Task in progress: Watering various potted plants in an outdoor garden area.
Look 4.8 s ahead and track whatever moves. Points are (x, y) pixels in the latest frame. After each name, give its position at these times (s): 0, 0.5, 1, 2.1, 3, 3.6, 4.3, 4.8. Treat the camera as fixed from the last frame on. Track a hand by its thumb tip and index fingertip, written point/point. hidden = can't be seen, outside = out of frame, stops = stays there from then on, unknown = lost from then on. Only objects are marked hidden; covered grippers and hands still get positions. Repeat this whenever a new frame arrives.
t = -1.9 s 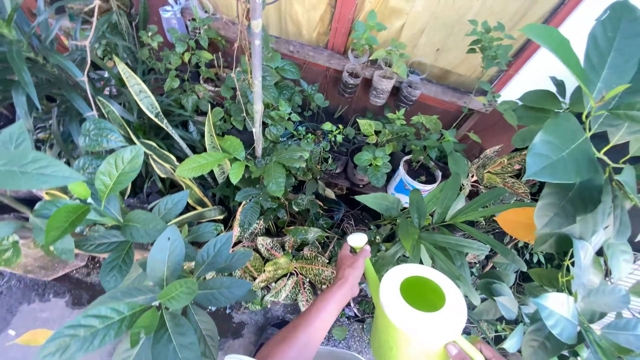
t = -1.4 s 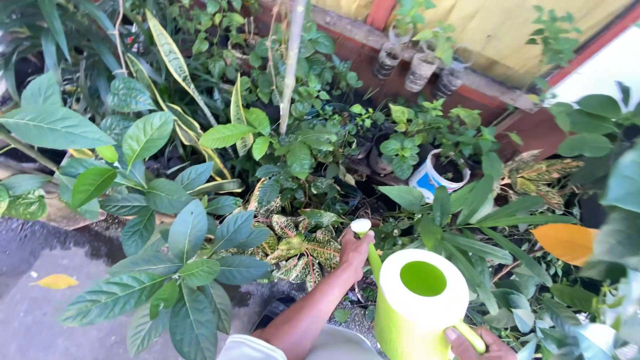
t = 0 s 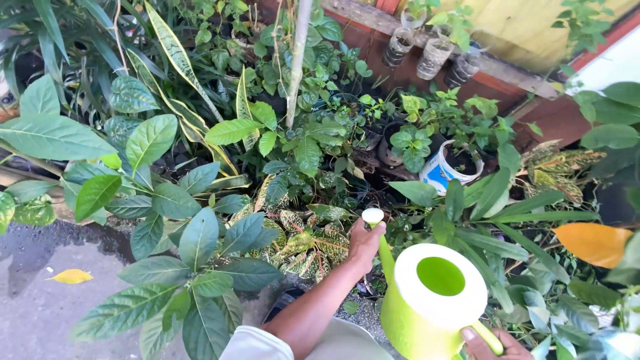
lime green watering can with white top: (432, 299) (457, 327) (434, 300) (397, 263) (452, 339) (418, 276) (408, 262) (438, 323)
left hand: (384, 226)/(375, 217) (408, 250)/(396, 238) (384, 233)/(375, 226) (354, 200)/(338, 194) (403, 257)/(389, 244) (369, 211)/(362, 206) (364, 193)/(363, 195) (419, 228)/(410, 240)

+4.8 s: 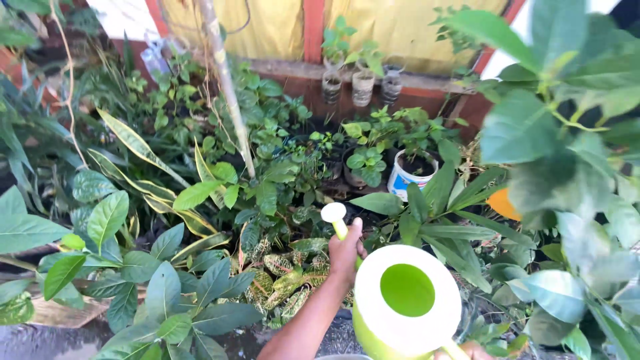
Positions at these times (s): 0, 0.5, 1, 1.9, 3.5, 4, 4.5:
lime green watering can with white top: (405, 304) (415, 319) (363, 316) (230, 207) (254, 229) (230, 243) (233, 234)
left hand: (358, 222)/(356, 235) (373, 219)/(367, 223) (357, 219)/(345, 196) (191, 240)/(191, 242) unknown
right hand: (483, 323)/(474, 329) outside/(439, 357) unknown

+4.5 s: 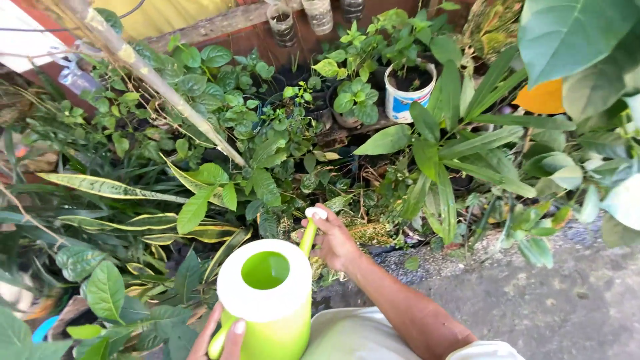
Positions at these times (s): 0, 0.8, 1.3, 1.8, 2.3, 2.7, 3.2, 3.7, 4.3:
lime green watering can with white top: (266, 297) (272, 271) (264, 288) (260, 297) (281, 268) (280, 267) (257, 304) (256, 319) (271, 289)
right hand: (315, 215)/(316, 205) (326, 196)/(326, 189) (320, 205)/(318, 196) (317, 213)/(314, 203) (334, 196)/(330, 192) (335, 193)/(333, 184) (308, 223)/(307, 208) (309, 239)/(305, 227) (324, 221)/(322, 211)

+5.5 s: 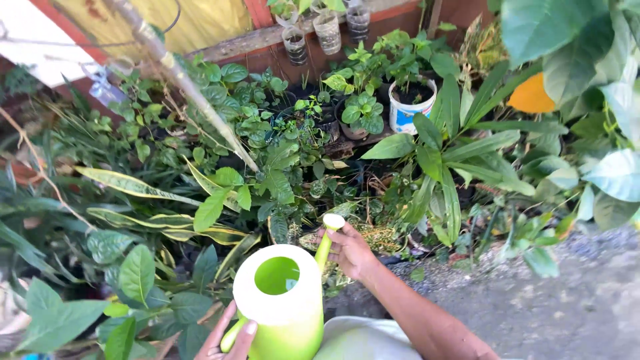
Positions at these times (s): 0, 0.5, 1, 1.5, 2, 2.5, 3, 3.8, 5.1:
lime green watering can with white top: (280, 300) (282, 330) (301, 293) (308, 272) (284, 286) (269, 309) (277, 297) (300, 280) (269, 317)
left hand: (248, 325)/(236, 302) (254, 349)/(236, 326) (279, 301)/(261, 281) (287, 283)/(269, 264) (250, 312)/(237, 293) (235, 337)/(222, 312) (247, 318)/(233, 294) (271, 293)/(260, 270) (236, 335)/(222, 311)
right hand: (329, 231)/(327, 223) (328, 254)/(325, 247) (343, 232)/(340, 224) (352, 218)/(349, 212) (337, 219)/(336, 209) (326, 241)/(324, 229) (332, 234)/(330, 224) (352, 224)/(350, 217) (328, 245)/(325, 234)

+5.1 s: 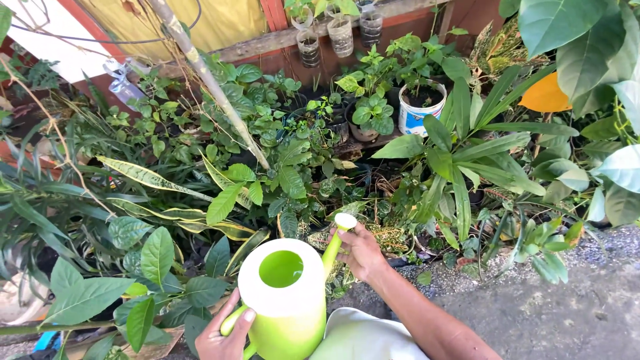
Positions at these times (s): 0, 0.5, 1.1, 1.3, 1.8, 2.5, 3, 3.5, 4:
lime green watering can with white top: (283, 297) (296, 274) (310, 254) (306, 258) (287, 278) (276, 294) (297, 275) (317, 256) (313, 259)
left hand: (252, 312)/(238, 290) (270, 284)/(260, 262) (285, 257)/(275, 236) (275, 265)/(268, 243) (251, 293)/(240, 273) (240, 312)/(231, 288) (268, 284)/(258, 262) (294, 260)/(284, 239) (282, 272)/(272, 255)
right hand: (340, 231)/(337, 221) (351, 221)/(349, 213) (366, 210)/(363, 202) (364, 210)/(362, 202) (344, 219)/(343, 210) (334, 230)/(333, 220) (355, 223)/(354, 215) (371, 213)/(369, 204) (371, 207)/(367, 200)

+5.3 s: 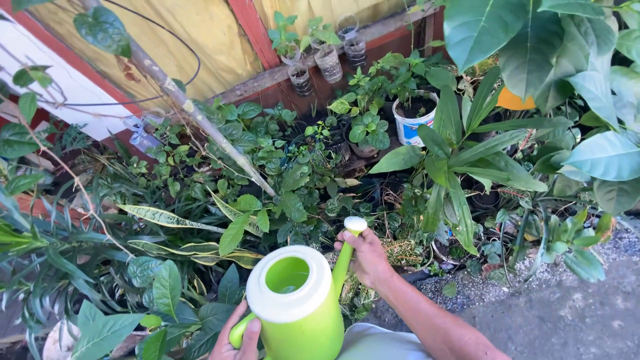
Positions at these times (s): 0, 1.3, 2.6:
lime green watering can with white top: (295, 302) (309, 286) (322, 295)
left hand: (254, 319)/(244, 297) (275, 299)/(266, 283) (294, 302)/(280, 286)
right hand: (347, 233)/(347, 224) (360, 227)/(361, 220) (368, 237)/(363, 233)

